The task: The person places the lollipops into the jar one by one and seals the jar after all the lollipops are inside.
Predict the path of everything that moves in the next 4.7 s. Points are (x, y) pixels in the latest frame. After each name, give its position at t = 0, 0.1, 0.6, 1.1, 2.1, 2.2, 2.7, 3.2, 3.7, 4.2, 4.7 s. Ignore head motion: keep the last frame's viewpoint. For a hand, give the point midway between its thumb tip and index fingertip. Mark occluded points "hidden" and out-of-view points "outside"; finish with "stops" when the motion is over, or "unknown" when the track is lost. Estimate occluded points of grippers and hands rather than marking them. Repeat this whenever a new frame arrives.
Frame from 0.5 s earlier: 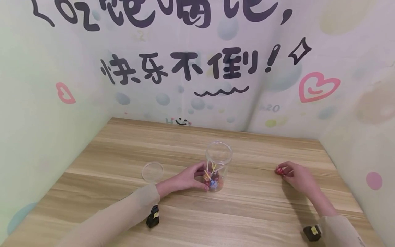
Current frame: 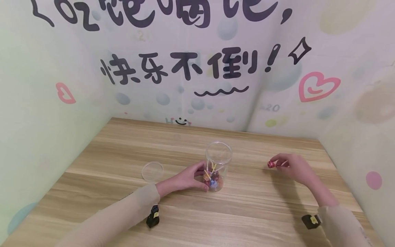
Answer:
red-wrapped lollipop: (272, 164) (269, 161) (260, 138) (240, 135) (215, 151) (214, 153) (212, 156) (211, 157) (211, 158) (215, 176) (215, 176)
right hand: (273, 165) (271, 161) (262, 139) (243, 136) (217, 148) (216, 150) (213, 154) (213, 154) (212, 153) (214, 150) (228, 135)

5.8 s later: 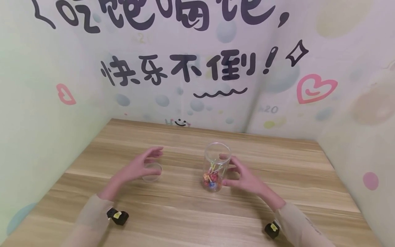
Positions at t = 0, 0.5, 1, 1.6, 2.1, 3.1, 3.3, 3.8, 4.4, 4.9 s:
clear round plastic lid: (152, 172) (151, 172) (151, 173) (155, 162) (164, 153) (201, 140) (208, 143) (217, 151) stops
left hand: (162, 159) (152, 170) (152, 172) (157, 161) (168, 150) (205, 141) (212, 145) (220, 151) stops
right hand: (220, 169) (215, 177) stops

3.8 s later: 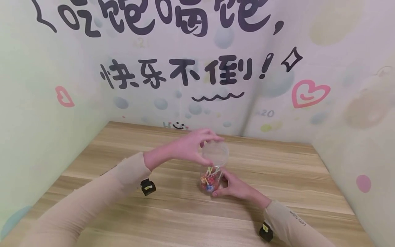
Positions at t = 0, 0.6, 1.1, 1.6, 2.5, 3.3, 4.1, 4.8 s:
left hand: (218, 153) (218, 154) (216, 155) (213, 152) (210, 152) (210, 152) stops

